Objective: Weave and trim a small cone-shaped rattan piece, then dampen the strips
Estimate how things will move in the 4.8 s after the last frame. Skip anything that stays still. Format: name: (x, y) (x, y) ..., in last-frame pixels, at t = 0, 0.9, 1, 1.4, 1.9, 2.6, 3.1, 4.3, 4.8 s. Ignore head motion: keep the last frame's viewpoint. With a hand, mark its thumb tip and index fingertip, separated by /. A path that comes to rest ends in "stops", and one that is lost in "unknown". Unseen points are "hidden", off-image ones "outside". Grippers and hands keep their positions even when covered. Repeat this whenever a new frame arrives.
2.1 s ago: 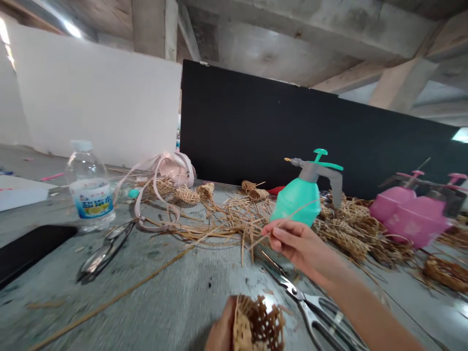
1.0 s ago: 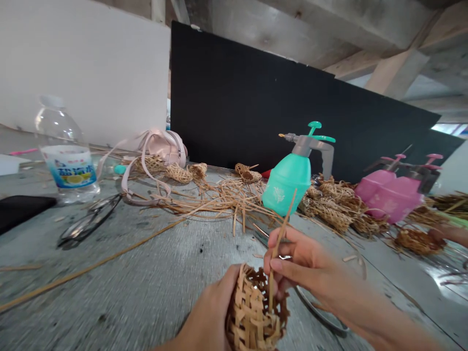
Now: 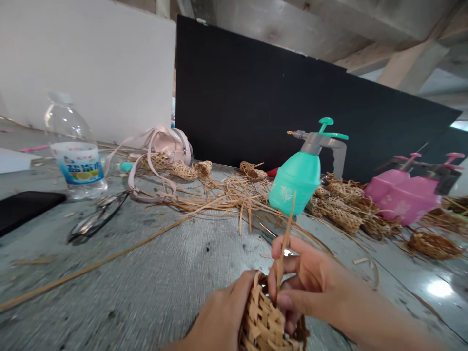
small woven rattan cone: (268, 320) (265, 310) (265, 310) (265, 308) (267, 313) (266, 300) (266, 307) (270, 305) (278, 323)
short thin rattan strip: (284, 245) (288, 249) (287, 250) (290, 239) (287, 247) (363, 279) (296, 235) (289, 239) (289, 242)
left hand: outside/(269, 300) outside/(278, 295) outside/(279, 295) outside/(274, 290) outside/(277, 297) (278, 333)/(253, 272) (263, 341)/(254, 277) (272, 328)/(265, 270) outside/(276, 284)
right hand: (268, 300)/(276, 263) (273, 274)/(277, 256) (273, 273)/(278, 256) (273, 277)/(276, 257) (277, 286)/(272, 229) (304, 277)/(299, 285) (276, 262)/(283, 261) (273, 272)/(277, 262) (276, 291)/(278, 275)

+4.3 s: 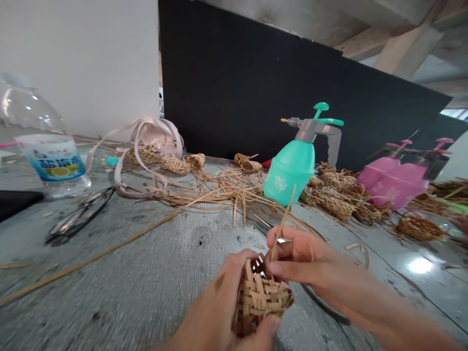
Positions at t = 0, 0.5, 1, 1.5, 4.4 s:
small woven rattan cone: (262, 296) (271, 314) (275, 322) (276, 324) (260, 310)
short thin rattan strip: (281, 229) (280, 232) (275, 245) (274, 243) hidden
left hand: (264, 320)/(257, 261) (273, 347)/(269, 275) outside/(271, 277) outside/(274, 283) (273, 337)/(279, 311)
right hand: (264, 264)/(268, 253) (266, 285)/(270, 267) (278, 305)/(271, 275) (278, 307)/(269, 277) unknown

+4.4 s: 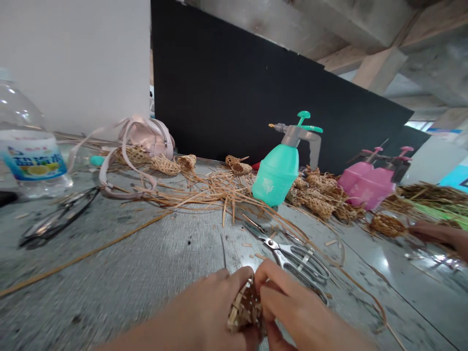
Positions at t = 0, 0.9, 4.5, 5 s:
small woven rattan cone: (245, 304) (246, 305) (244, 330) (234, 318)
left hand: (256, 327)/(262, 304) (261, 334)/(262, 301) outside/(272, 312) outside/(258, 302)

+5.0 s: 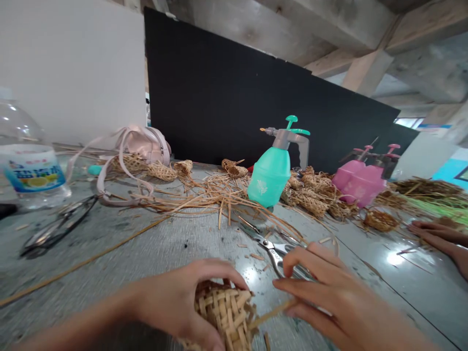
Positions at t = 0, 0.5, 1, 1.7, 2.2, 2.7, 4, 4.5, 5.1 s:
small woven rattan cone: (225, 314) (224, 306) (216, 288) (213, 291) (218, 291) (218, 294) (213, 300) (203, 307) (201, 306)
short thin rattan strip: (276, 311) (268, 287) (240, 243) (244, 248) (240, 254) (232, 261) (229, 264) hidden hidden
left hand: outside/(249, 298) outside/(249, 276) (216, 324)/(236, 245) (209, 302)/(233, 246) (211, 319)/(238, 253) (207, 344)/(241, 273) (216, 319)/(241, 260) (225, 292)/(235, 257) (224, 286)/(229, 261)
right hand: (285, 297)/(277, 299) (276, 295)/(292, 314) (258, 292)/(250, 270) (252, 260)/(253, 272) (248, 261)/(252, 272) (237, 279)/(244, 293) (240, 265)/(238, 274) (242, 286)/(240, 301) (238, 299)/(234, 314)

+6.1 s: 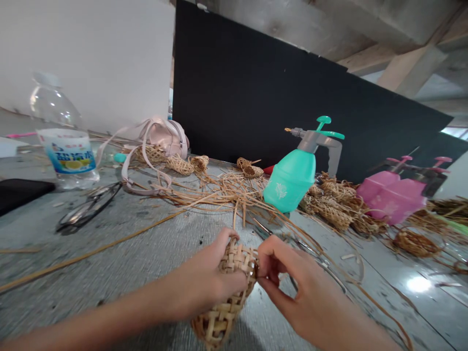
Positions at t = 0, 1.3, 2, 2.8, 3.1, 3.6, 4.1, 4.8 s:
small woven rattan cone: (226, 293) (225, 284) (237, 280) (237, 278) (237, 279) (242, 293) (245, 303) (245, 296)
short thin rattan strip: (257, 276) (263, 258) (275, 285) (272, 274) (274, 271) (297, 312) (303, 309) (298, 307)
left hand: (246, 278)/(243, 250) (241, 294)/(252, 240) (242, 334)/(245, 265) (237, 319)/(237, 262) (238, 325)/(237, 264) (244, 342)/(247, 266) outside/(250, 273) (248, 345)/(248, 270)
right hand: (268, 278)/(263, 276) (268, 277)/(265, 274) (267, 316)/(255, 279) (266, 274)/(257, 278) (262, 268)/(257, 278) (259, 267)/(262, 279) (261, 267)/(267, 283) (257, 258)/(272, 286)

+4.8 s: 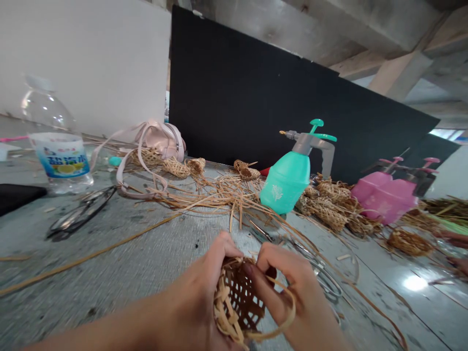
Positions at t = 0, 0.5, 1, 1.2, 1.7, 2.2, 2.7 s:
small woven rattan cone: (239, 300) (234, 273) (233, 276) (234, 277) (235, 278) (241, 285) (223, 302)
short thin rattan strip: (292, 310) (246, 243) (230, 240) (231, 240) (237, 241) (239, 252) (241, 263)
left hand: (242, 350)/(243, 274) (236, 306)/(239, 229) (234, 307)/(247, 246) (237, 312)/(248, 250) (242, 314)/(252, 246) (238, 326)/(260, 283) (239, 266)/(242, 270)
right hand: (251, 261)/(266, 289) (262, 239)/(257, 231) (249, 238)/(245, 245) (251, 240)/(246, 248) (250, 242)/(241, 247) (252, 250)/(244, 258) (254, 255)/(245, 263)

